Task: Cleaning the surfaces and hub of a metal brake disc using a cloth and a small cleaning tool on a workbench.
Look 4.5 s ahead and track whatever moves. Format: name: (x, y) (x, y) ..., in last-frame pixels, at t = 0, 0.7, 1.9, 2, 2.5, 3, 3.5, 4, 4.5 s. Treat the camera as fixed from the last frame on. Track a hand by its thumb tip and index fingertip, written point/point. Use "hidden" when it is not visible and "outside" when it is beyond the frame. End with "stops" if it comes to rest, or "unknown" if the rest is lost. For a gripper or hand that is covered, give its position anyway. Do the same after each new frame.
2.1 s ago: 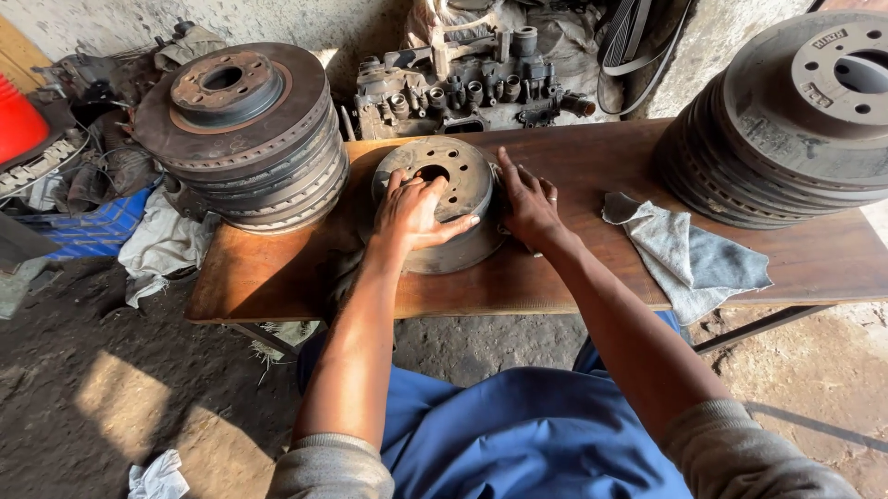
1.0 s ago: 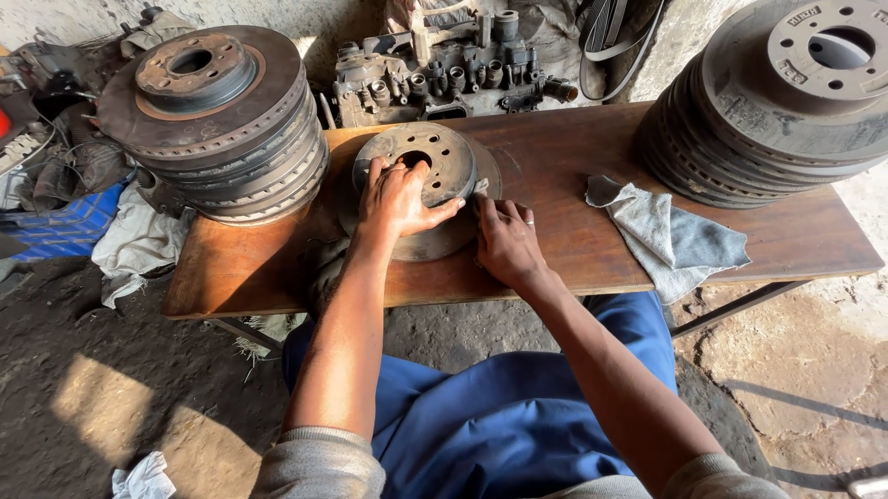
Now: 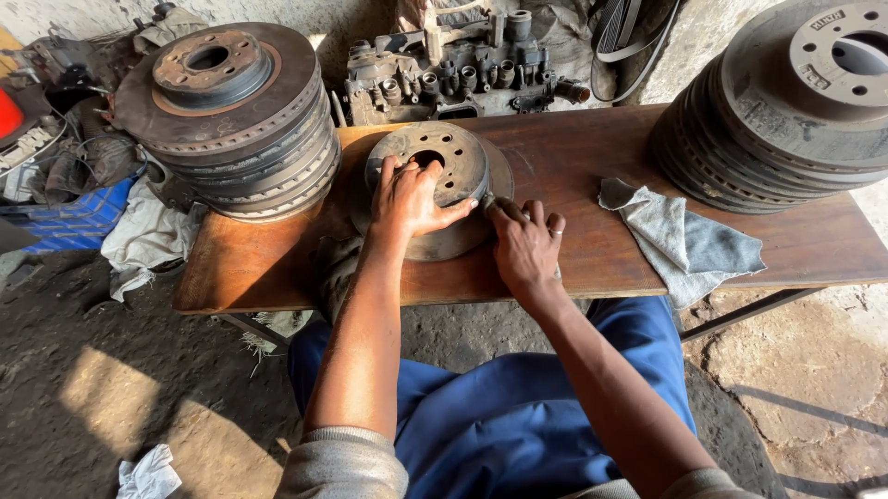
small dirty grey-brown cloth: (494, 209) (516, 206) (539, 227) (538, 226) (508, 240) (492, 255) (556, 216) (563, 209) (560, 190)
left hand: (474, 207)/(436, 183) (473, 206)/(435, 184) (474, 206)/(436, 185) (473, 205)/(435, 185) (472, 206)/(436, 184) (474, 205)/(437, 183) (475, 205)/(437, 184) (487, 176)/(440, 166) (497, 169)/(447, 169)
right hand: (509, 236)/(490, 212) (496, 199)/(497, 186) (479, 221)/(485, 217) (476, 226)/(479, 221) (443, 249)/(446, 245) (440, 276)/(438, 268) (565, 177)/(571, 172) (581, 187)/(584, 176) (555, 164)/(573, 131)

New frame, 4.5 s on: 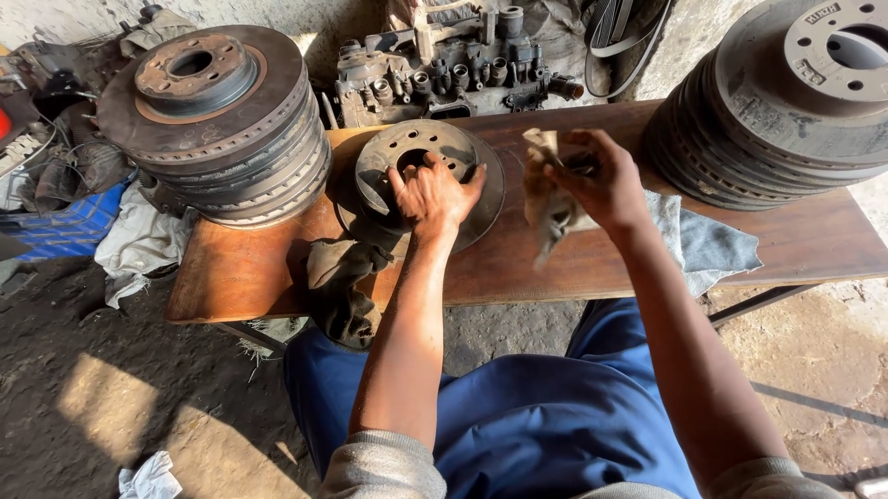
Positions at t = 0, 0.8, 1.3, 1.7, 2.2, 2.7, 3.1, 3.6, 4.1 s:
small dirty grey-brown cloth: (552, 191) (571, 158) (544, 199) (541, 190) (529, 168) (530, 186) (528, 209) (511, 237) (495, 254)
left hand: (489, 170)/(438, 171) (443, 175)/(425, 149) (485, 170)/(438, 169) (482, 168)/(433, 167) (478, 169)/(436, 176) (470, 165)/(429, 165) (471, 166)/(428, 162) (470, 166)/(428, 161) (472, 165)/(431, 168)
right hand: (547, 165)/(565, 131) (594, 126)/(604, 87) (494, 206)/(498, 183) (495, 188)/(486, 172) (483, 177)/(473, 157) (486, 197)/(479, 170) (482, 223)/(476, 195) (458, 257)/(456, 227) (453, 264)/(438, 255)

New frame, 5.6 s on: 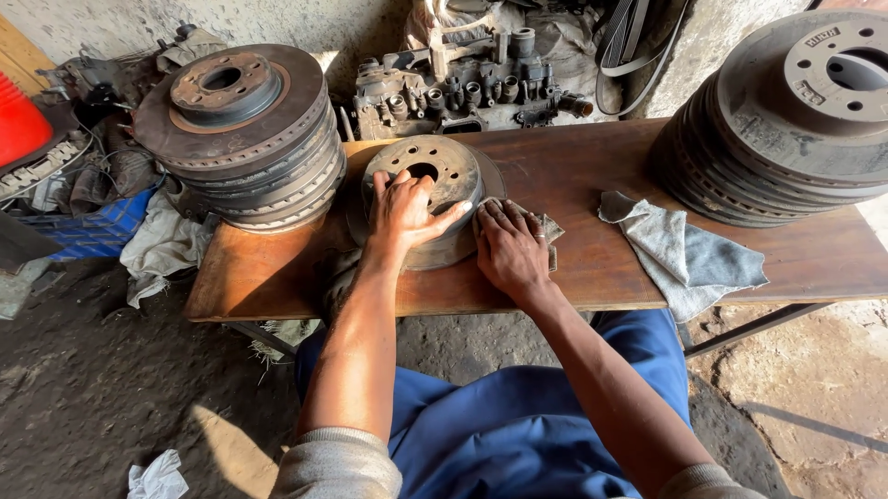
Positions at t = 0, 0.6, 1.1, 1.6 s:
small dirty grey-brown cloth: (527, 230) (525, 185) (523, 194) (523, 218)
left hand: (464, 208)/(428, 201) (471, 196)/(433, 196) (472, 193)/(432, 192) (473, 185)/(430, 194)
right hand: (478, 235)/(479, 207) (478, 193)/(473, 165) (484, 206)/(480, 180) (478, 228)/(477, 200)

